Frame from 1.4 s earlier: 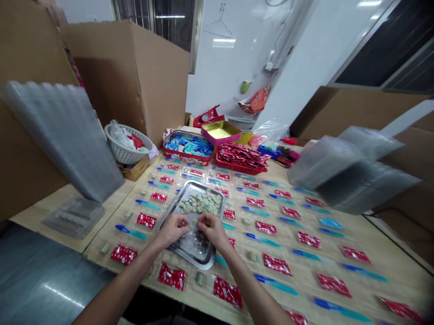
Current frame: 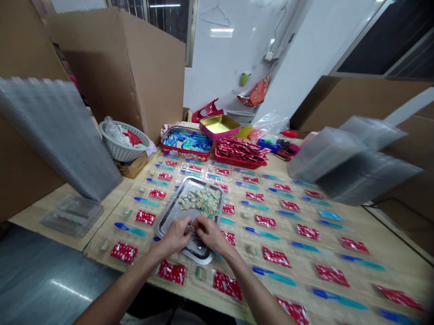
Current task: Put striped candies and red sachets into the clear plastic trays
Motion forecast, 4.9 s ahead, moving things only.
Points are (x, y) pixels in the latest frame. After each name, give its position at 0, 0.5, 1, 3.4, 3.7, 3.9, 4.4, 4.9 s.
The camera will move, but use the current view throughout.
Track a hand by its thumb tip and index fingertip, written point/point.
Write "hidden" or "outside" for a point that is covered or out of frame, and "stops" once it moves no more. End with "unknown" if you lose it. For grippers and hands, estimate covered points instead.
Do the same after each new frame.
small stack of striped candies: (191, 228) (193, 230) (192, 230) (242, 172) hidden hidden hidden hidden
small stack of striped candies: hidden hidden hidden hidden hidden hidden (191, 201) (184, 221)
right hand: (201, 230)/(196, 230) (200, 236)/(197, 230) (200, 235)/(195, 228) (244, 174)/(242, 175) (242, 176)/(241, 177) (241, 177)/(240, 179) (199, 202)/(195, 200) (191, 225)/(184, 223)

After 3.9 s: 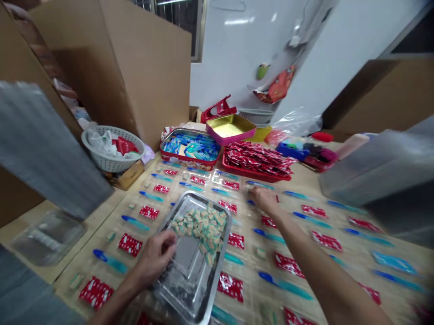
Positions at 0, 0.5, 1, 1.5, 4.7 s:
small stack of striped candies: hidden (181, 231) (169, 260) (172, 270) hidden
left hand: (172, 245)/(176, 245) (174, 237)/(179, 230) (162, 268)/(166, 264) (159, 278)/(165, 276) unknown
right hand: (252, 195)/(251, 197) (191, 234)/(186, 230) (178, 268)/(168, 264) (179, 268)/(178, 265) (167, 296)/(165, 284)

